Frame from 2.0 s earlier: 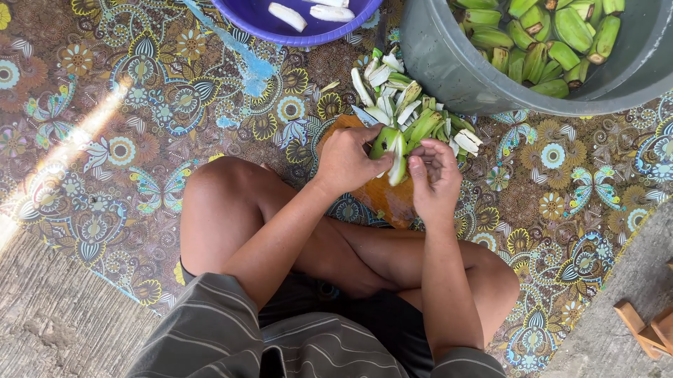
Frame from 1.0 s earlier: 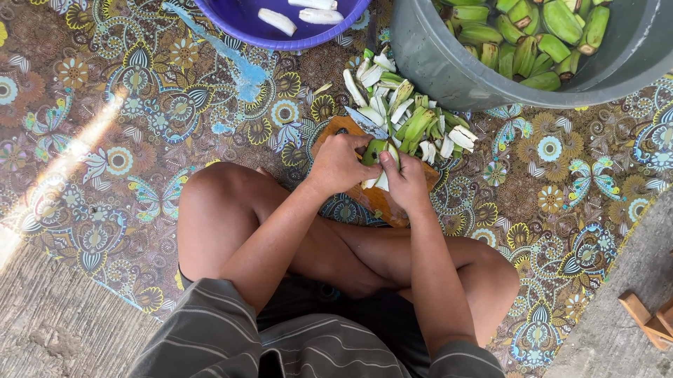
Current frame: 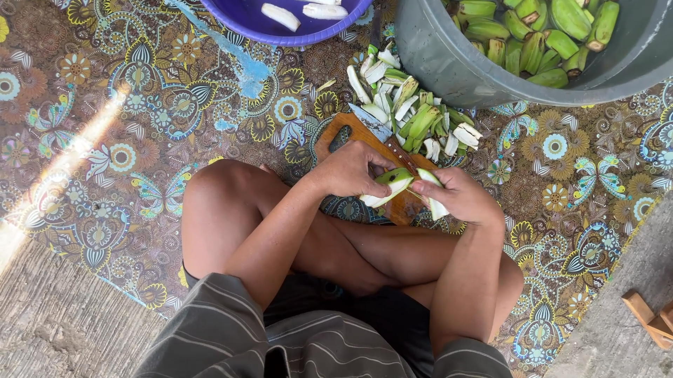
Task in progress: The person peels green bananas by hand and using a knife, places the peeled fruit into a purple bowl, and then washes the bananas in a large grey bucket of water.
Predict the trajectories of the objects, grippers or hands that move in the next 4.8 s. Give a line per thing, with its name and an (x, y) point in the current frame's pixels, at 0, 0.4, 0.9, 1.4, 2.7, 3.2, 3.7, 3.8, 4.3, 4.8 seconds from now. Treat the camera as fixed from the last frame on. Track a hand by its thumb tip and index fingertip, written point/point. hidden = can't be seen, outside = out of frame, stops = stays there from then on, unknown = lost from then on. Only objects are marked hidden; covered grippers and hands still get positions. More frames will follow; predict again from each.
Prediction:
small banana, peeled to white flesh: (388, 186) (380, 155) (386, 152) (392, 161) (398, 179) (392, 170) (387, 149) (389, 153) stops
left hand: (388, 193)/(394, 168) (379, 157)/(374, 137) (388, 152)/(387, 134) (391, 168)/(392, 142) (401, 193)/(401, 154) (397, 177)/(405, 145) (393, 151)/(393, 124) (393, 149)/(394, 126) stops
right hand: (420, 183)/(423, 200) (458, 133)/(450, 131) (398, 158)/(392, 173) (407, 160)/(403, 175) (426, 153)/(417, 179) (458, 136)/(427, 153) (387, 163)/(400, 168) (392, 158)/(400, 171) (403, 155)/(396, 161) (403, 152)/(399, 186)

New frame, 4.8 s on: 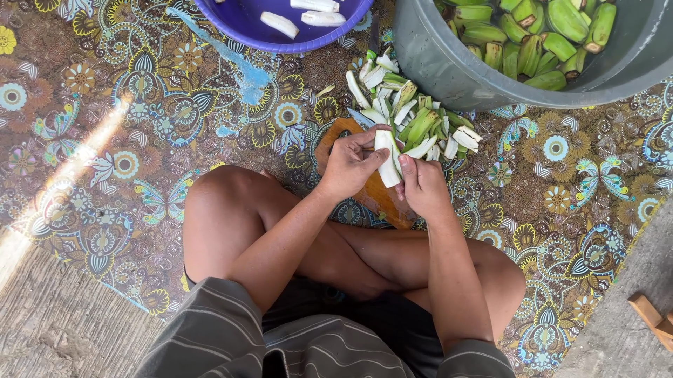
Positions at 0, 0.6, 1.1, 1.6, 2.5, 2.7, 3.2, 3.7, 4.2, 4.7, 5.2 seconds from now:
small banana, peeled to white flesh: (387, 159) (389, 168) (386, 163) (382, 161) (387, 159) (392, 159) (384, 158) (365, 177) (389, 162) (393, 173) (397, 168)
left hand: (389, 150)/(390, 127) (386, 159)/(384, 140) (388, 154)/(387, 133) (387, 148)/(382, 132) (387, 158)/(391, 135) (384, 153)/(389, 133) (370, 144)/(371, 132) (345, 109)/(347, 126) (394, 157)/(388, 130) (404, 170)/(401, 130) (405, 158)/(402, 138)
right hand: (400, 156)/(397, 190) (394, 162)/(402, 181) (390, 167)/(396, 173) (399, 162)/(391, 197) (379, 167)/(384, 149) (387, 164)/(391, 144) (377, 160)/(380, 169) (367, 186)/(364, 170) (404, 153)/(395, 146) (408, 152)/(402, 146) (421, 146)/(410, 148)

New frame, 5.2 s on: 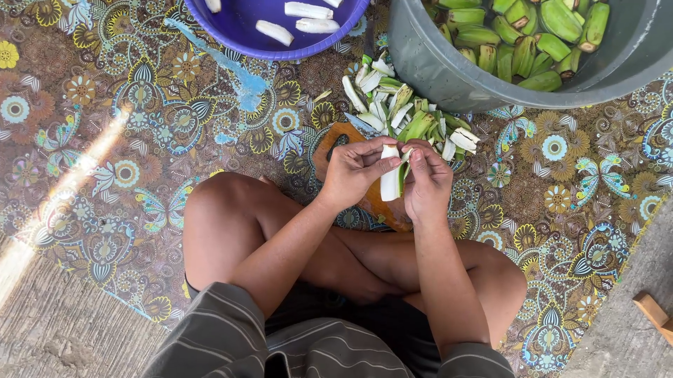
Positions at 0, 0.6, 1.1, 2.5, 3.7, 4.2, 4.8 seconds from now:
small banana, peeled to white flesh: (391, 172) (371, 162) (373, 163) (377, 166) (335, 117) (266, 22) (264, 5)
left hand: (399, 162)/(396, 142) (377, 144)/(371, 130) (373, 147)/(366, 134) (381, 188)/(389, 160) (341, 117)/(339, 103) (268, 29)/(266, 18) (263, 13)/(259, 9)
right hand: (415, 150)/(404, 152) (384, 162)/(381, 172) (390, 164)/(382, 194) (407, 169)/(411, 190) (422, 150)/(417, 144) (310, 4)/(302, 13) outside/(287, 20)

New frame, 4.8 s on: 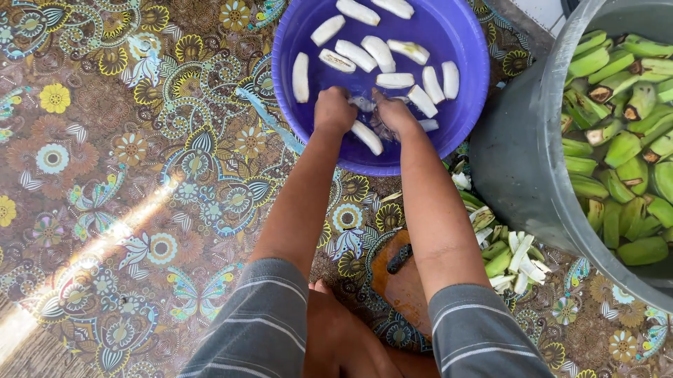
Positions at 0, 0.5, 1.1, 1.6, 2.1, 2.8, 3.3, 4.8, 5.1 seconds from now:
small banana, peeled to white flesh: (360, 104) (359, 102) (357, 97) (363, 101) (379, 97) (409, 90) stops
green unpeeled banana: hidden hidden hidden hidden hidden hidden hidden (664, 159) (503, 156)
left hand: (352, 106)/(348, 100) (353, 103)/(350, 100) (352, 99)/(347, 99) (355, 107)/(360, 99) (457, 88)/(450, 89) (567, 170)/(557, 179) (575, 159)/(553, 160) outside (519, 167)/(506, 139)
right hand: (374, 89)/(372, 113) (380, 91)/(375, 120) (376, 94)/(364, 120) (381, 120)/(383, 111) (532, 109)/(532, 110) (586, 194)/(576, 179) (569, 176)/(567, 172) outside outside

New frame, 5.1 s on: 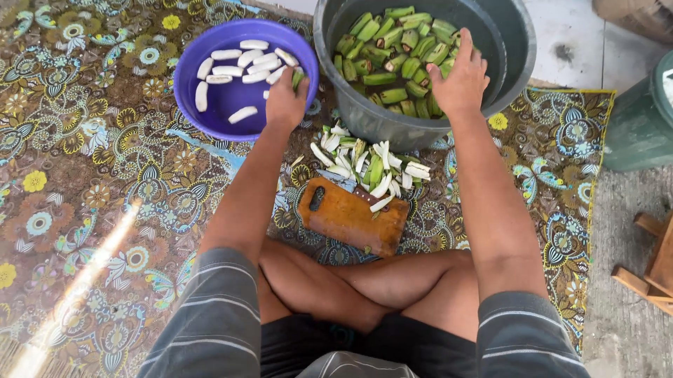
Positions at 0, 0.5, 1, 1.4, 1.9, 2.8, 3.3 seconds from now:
green unpeeled banana: (297, 79) (316, 169) (310, 175) (289, 171) (290, 175) (312, 178) (320, 175)
knife with brown handle: (353, 188) (353, 188) (353, 188) (360, 182) (377, 167) (423, 198) (361, 191)
left hand: (305, 79)/(295, 70) (325, 172)/(313, 165) (316, 179)/(304, 172) (296, 173)/(285, 171) (293, 175)/(284, 176) (312, 175)/(303, 171) (312, 172)/(312, 169)
right hand: (431, 64)/(465, 31) (362, 205)/(367, 190) (361, 204)/(366, 199) (361, 189)/(365, 182) (394, 187)/(395, 176) (439, 207)/(445, 208) (366, 215)/(376, 204)

